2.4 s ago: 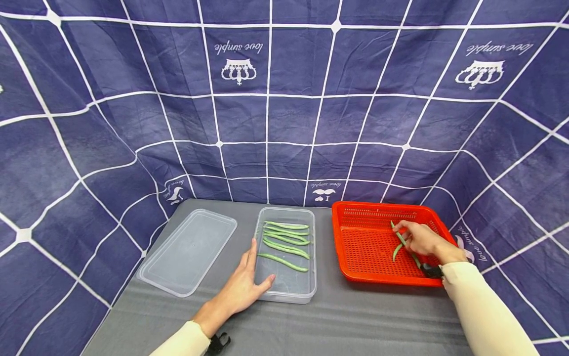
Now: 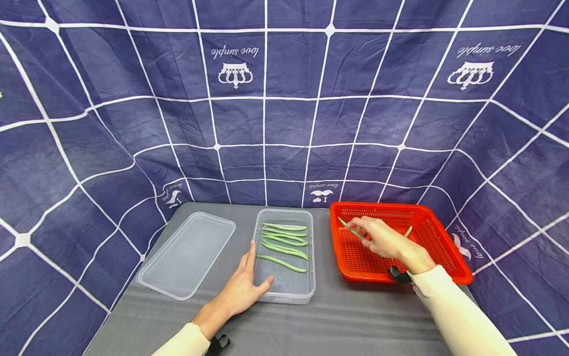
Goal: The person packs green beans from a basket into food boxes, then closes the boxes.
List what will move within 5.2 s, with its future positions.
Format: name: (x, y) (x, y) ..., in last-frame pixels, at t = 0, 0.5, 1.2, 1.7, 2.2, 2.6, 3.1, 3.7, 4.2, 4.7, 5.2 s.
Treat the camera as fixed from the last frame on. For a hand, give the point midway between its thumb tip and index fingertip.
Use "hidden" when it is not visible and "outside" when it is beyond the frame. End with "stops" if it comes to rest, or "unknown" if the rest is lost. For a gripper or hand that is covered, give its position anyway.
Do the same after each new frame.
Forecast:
green bean: (359, 235) (347, 238) (327, 243) (305, 244) (285, 242) (278, 244) (278, 246) (284, 253) stops
right hand: (354, 237) (342, 241) (321, 247) (301, 248) (280, 248) (270, 246) (270, 246) (273, 249) (278, 246) (293, 238) (319, 226)

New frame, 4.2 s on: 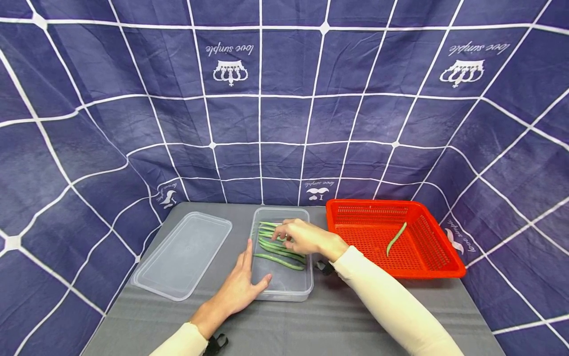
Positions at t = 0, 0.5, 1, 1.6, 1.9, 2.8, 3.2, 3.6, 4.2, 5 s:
green bean: (396, 238) (396, 238) (396, 238) (396, 238) (396, 238) (396, 236) (394, 238) (390, 234) (383, 230) (375, 225)
right hand: (275, 244) (290, 236) (316, 223) (358, 226) (371, 232) (393, 249) (391, 246) (386, 239) (382, 235) (370, 230)

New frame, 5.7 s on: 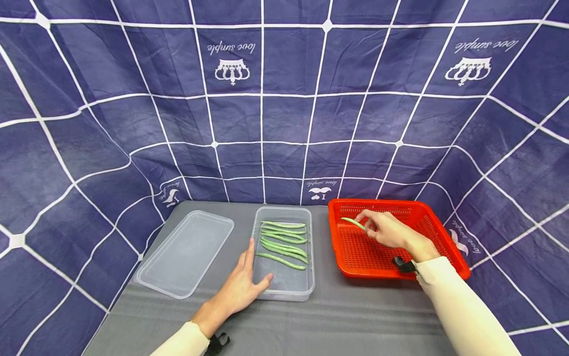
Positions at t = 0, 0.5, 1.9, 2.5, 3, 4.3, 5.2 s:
green bean: (363, 226) (350, 229) (300, 242) (284, 247) (275, 252) (276, 272) (276, 272)
left hand: (258, 260) (258, 261) (258, 261) (257, 260) (258, 260) (257, 261) (236, 243)
right hand: (361, 230) (348, 232) (296, 248) (278, 252) (272, 255) (273, 258) (257, 246)

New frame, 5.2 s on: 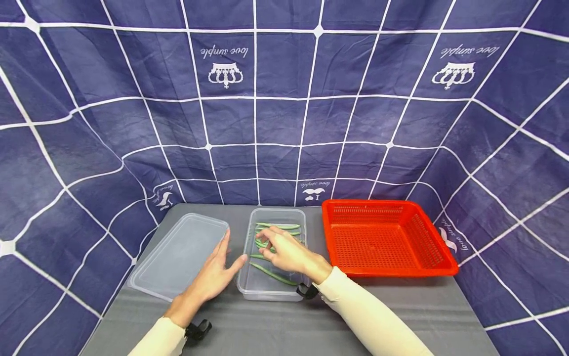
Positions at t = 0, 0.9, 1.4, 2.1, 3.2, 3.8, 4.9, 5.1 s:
translucent plastic lid: (180, 256) (180, 256) (186, 253) (186, 254) (195, 219) (208, 197) (241, 187) (245, 190)
left hand: (231, 244) (173, 235) (167, 239) (168, 241) (161, 215) (172, 201) (203, 198) (206, 200)
right hand: (252, 248) (205, 256) (188, 261) (188, 266) (217, 225) (235, 205) (273, 192) (278, 195)

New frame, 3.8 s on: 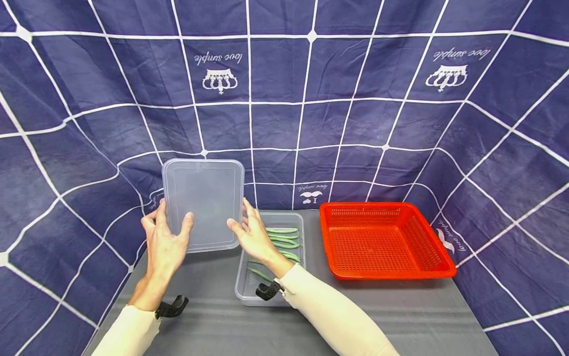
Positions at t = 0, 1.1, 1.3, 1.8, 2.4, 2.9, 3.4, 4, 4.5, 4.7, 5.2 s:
translucent plastic lid: (204, 204) (236, 193) (240, 197) (244, 208) (261, 220) (269, 233) (272, 243) (272, 251) stops
left hand: (168, 208) (199, 204) (202, 206) (210, 215) (229, 232) (236, 251) (240, 266) (242, 276) (241, 279) (241, 275) (249, 249)
right hand: (231, 210) (270, 197) (274, 200) (282, 207) (290, 226) (290, 244) (290, 261) (289, 273) (290, 275) (290, 274) (289, 248)

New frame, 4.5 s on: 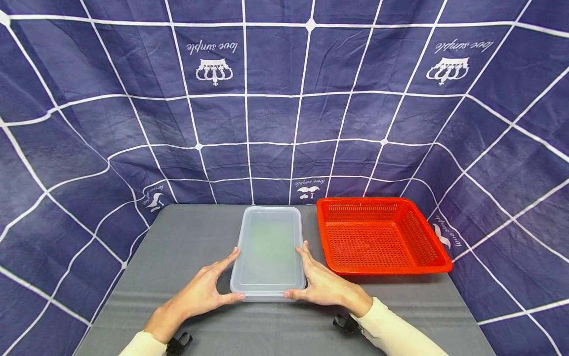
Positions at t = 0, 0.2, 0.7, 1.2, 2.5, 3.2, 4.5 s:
left hand: (238, 276) (237, 272) (246, 245) (259, 221) (261, 226) (260, 249) (260, 256)
right hand: (287, 272) (287, 271) (286, 245) (275, 220) (277, 223) (277, 248) (279, 256)

